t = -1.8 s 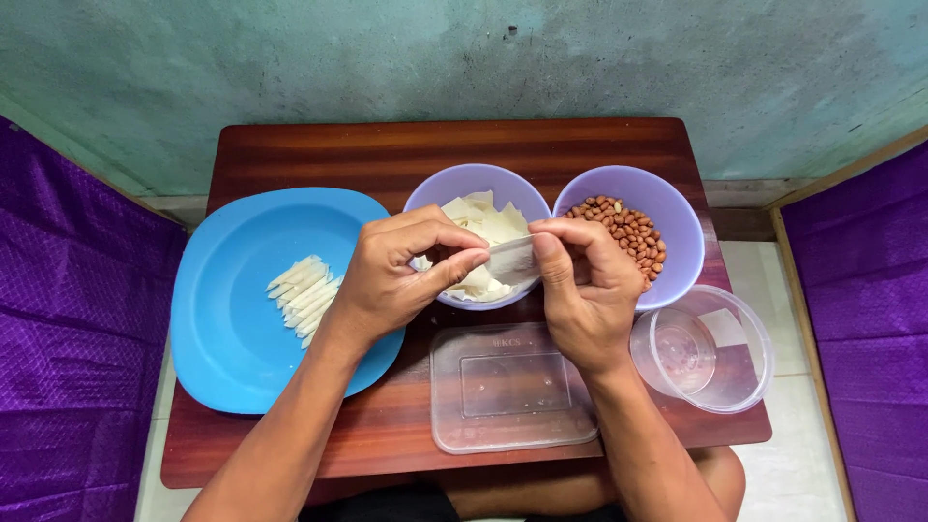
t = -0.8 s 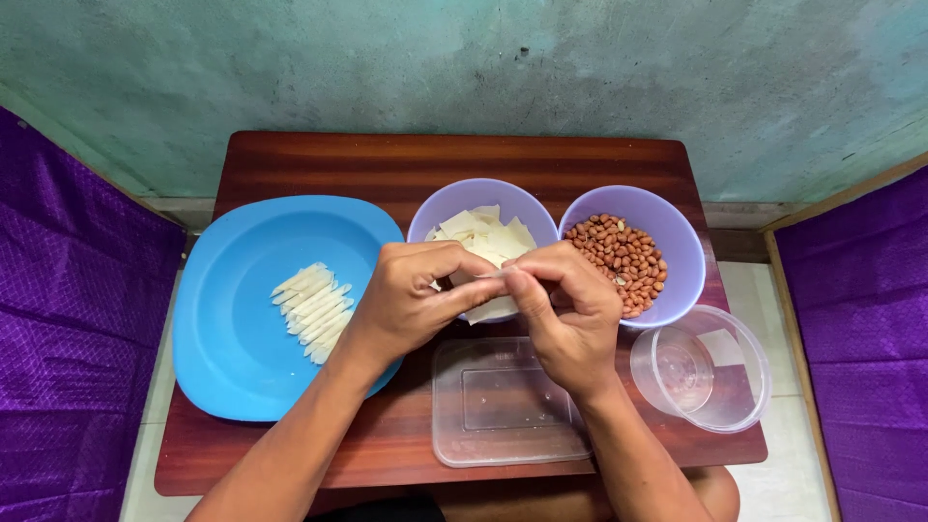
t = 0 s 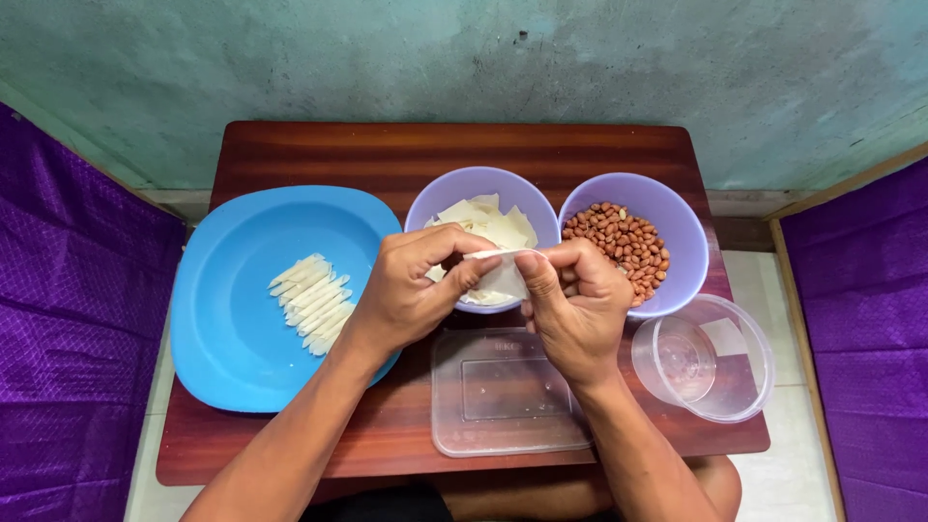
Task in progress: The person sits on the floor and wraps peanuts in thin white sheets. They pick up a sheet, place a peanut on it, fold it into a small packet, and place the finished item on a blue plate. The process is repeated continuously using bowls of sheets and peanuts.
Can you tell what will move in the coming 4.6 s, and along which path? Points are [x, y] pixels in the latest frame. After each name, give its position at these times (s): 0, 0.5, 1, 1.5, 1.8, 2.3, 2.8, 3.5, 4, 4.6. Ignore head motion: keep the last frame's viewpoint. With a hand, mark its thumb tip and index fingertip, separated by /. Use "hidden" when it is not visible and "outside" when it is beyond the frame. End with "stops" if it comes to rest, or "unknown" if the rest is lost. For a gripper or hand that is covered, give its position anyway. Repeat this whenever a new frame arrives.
thin white wrapper sheet: [500, 273] [493, 273] [498, 286] [522, 378] [533, 402] [517, 363] [527, 361] [521, 351] [510, 342] [530, 356]
left hand: [497, 258]/[498, 262] [499, 261]/[485, 285] [492, 279]/[468, 308] [522, 374]/[495, 400] [527, 396]/[498, 422] [518, 345]/[516, 345] [515, 342]/[514, 347] [501, 345]/[497, 330] [488, 336]/[487, 325] [565, 313]/[530, 342]
right hand: [527, 253]/[526, 263] [515, 262]/[516, 270] [520, 275]/[521, 283] [527, 362]/[523, 375] [550, 373]/[540, 385] [531, 354]/[531, 350] [542, 360]/[540, 367] [532, 356]/[532, 350] [521, 351]/[521, 345] [613, 305]/[606, 290]

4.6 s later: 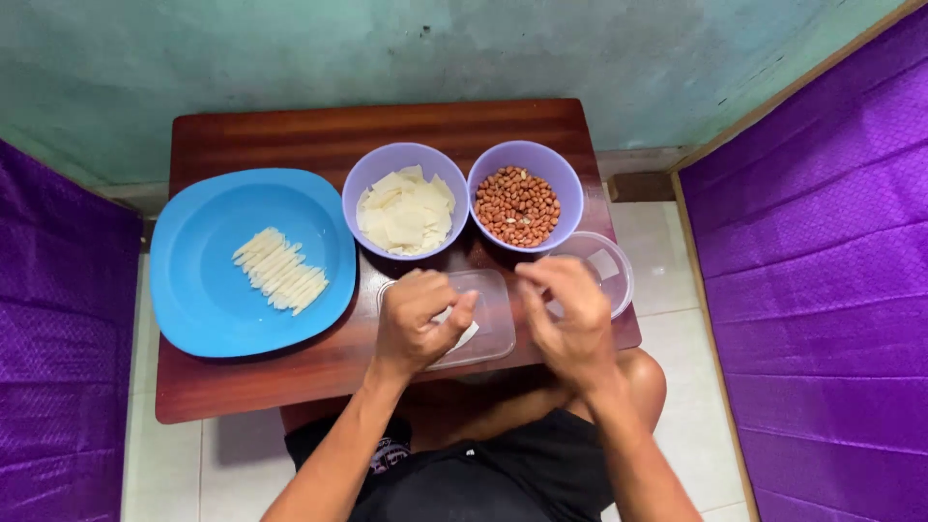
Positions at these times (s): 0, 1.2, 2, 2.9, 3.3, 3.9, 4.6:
left hand: [481, 294]/[459, 318] [484, 196]/[495, 184] [483, 200]/[495, 189] [483, 198]/[494, 185] [481, 197]/[492, 186] [477, 270]/[494, 260] [435, 294]/[460, 319]
right hand: [524, 282]/[516, 270] [512, 247]/[505, 195] [517, 197]/[540, 208] [528, 215]/[515, 197] [555, 189]/[547, 184] [529, 237]/[529, 226] [536, 207]/[527, 207]

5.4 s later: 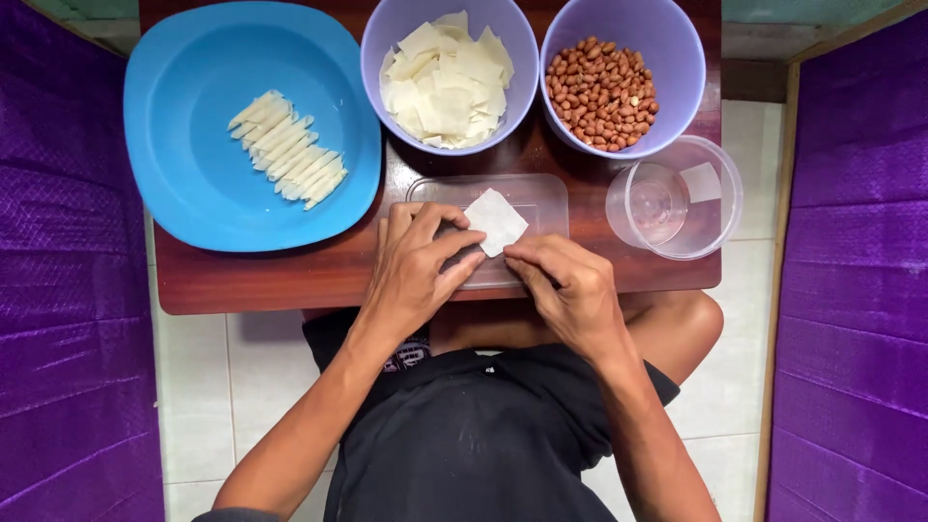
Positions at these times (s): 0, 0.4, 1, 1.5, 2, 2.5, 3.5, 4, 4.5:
right hand: [509, 259]/[504, 255] [497, 247]/[492, 243] [499, 251]/[495, 246] [496, 253]/[493, 250] [497, 250]/[496, 249] [494, 247]/[494, 247] [498, 244]/[495, 242] [496, 236]/[493, 237] [498, 252]/[497, 248]

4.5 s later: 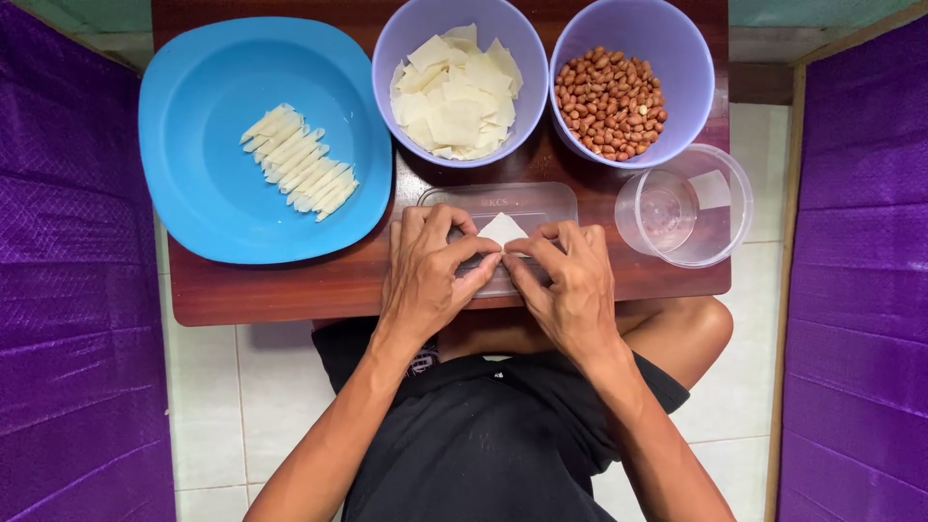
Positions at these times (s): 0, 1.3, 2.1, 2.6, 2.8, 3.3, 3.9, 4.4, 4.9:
thin white wrapper sheet: [502, 233] [506, 232] [503, 225] [499, 218] [520, 230] [536, 241] [534, 251] [533, 258] [520, 256]
left hand: [498, 257]/[491, 255] [497, 248]/[492, 245] [483, 225]/[484, 216] [471, 218]/[481, 207] [505, 249]/[505, 234] [535, 260]/[530, 255] [543, 267]/[524, 246] [544, 265]/[541, 251] [542, 273]/[521, 251]
right hand: [507, 254]/[505, 250] [510, 244]/[506, 246] [513, 235]/[509, 230] [515, 223]/[509, 218] [530, 244]/[519, 234] [542, 256]/[530, 240] [542, 265]/[518, 252] [554, 260]/[513, 244] [546, 278]/[528, 256]

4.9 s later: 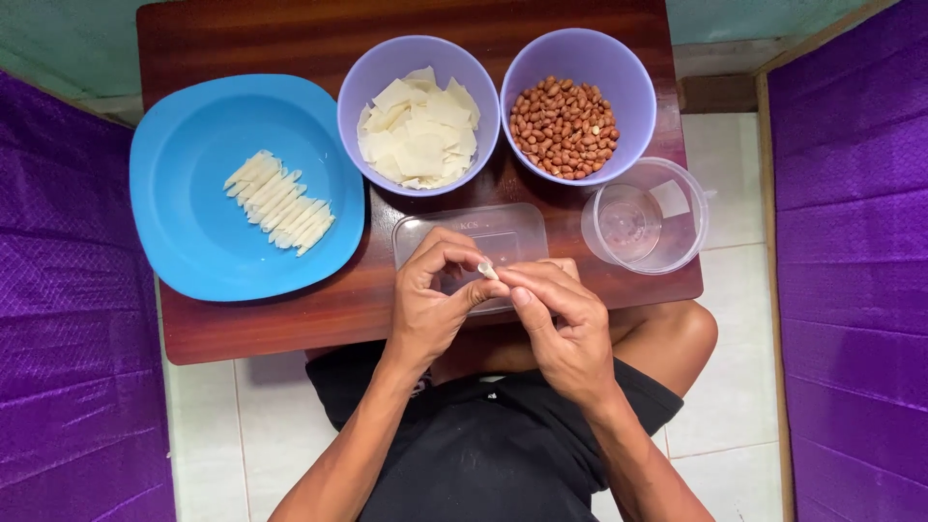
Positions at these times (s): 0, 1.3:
left hand: [511, 285]/[491, 267] [583, 268]/[541, 288]
right hand: [513, 289]/[495, 270] [554, 306]/[551, 307]

